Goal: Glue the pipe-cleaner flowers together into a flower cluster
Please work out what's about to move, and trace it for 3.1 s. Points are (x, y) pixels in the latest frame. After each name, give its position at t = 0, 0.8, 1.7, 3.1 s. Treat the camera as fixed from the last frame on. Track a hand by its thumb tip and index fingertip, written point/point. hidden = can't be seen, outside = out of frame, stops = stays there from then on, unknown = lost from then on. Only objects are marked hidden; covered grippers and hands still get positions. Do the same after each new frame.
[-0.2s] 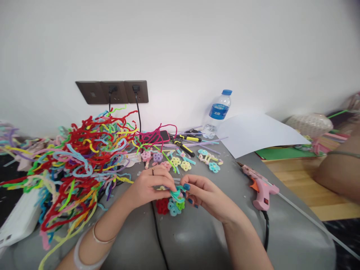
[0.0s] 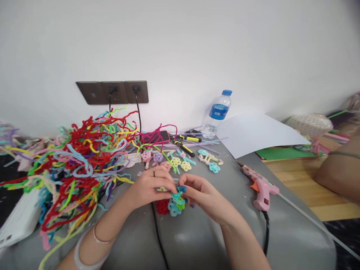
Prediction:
teal pipe-cleaner flower: (178, 197) (176, 191) (178, 179) (176, 183)
left hand: (176, 195)/(176, 195) (177, 190)/(176, 186) (176, 175)/(178, 177) (177, 187)/(181, 182)
right hand: (178, 187)/(180, 191) (180, 183)/(178, 184) (184, 180)/(179, 175) (185, 179)/(197, 182)

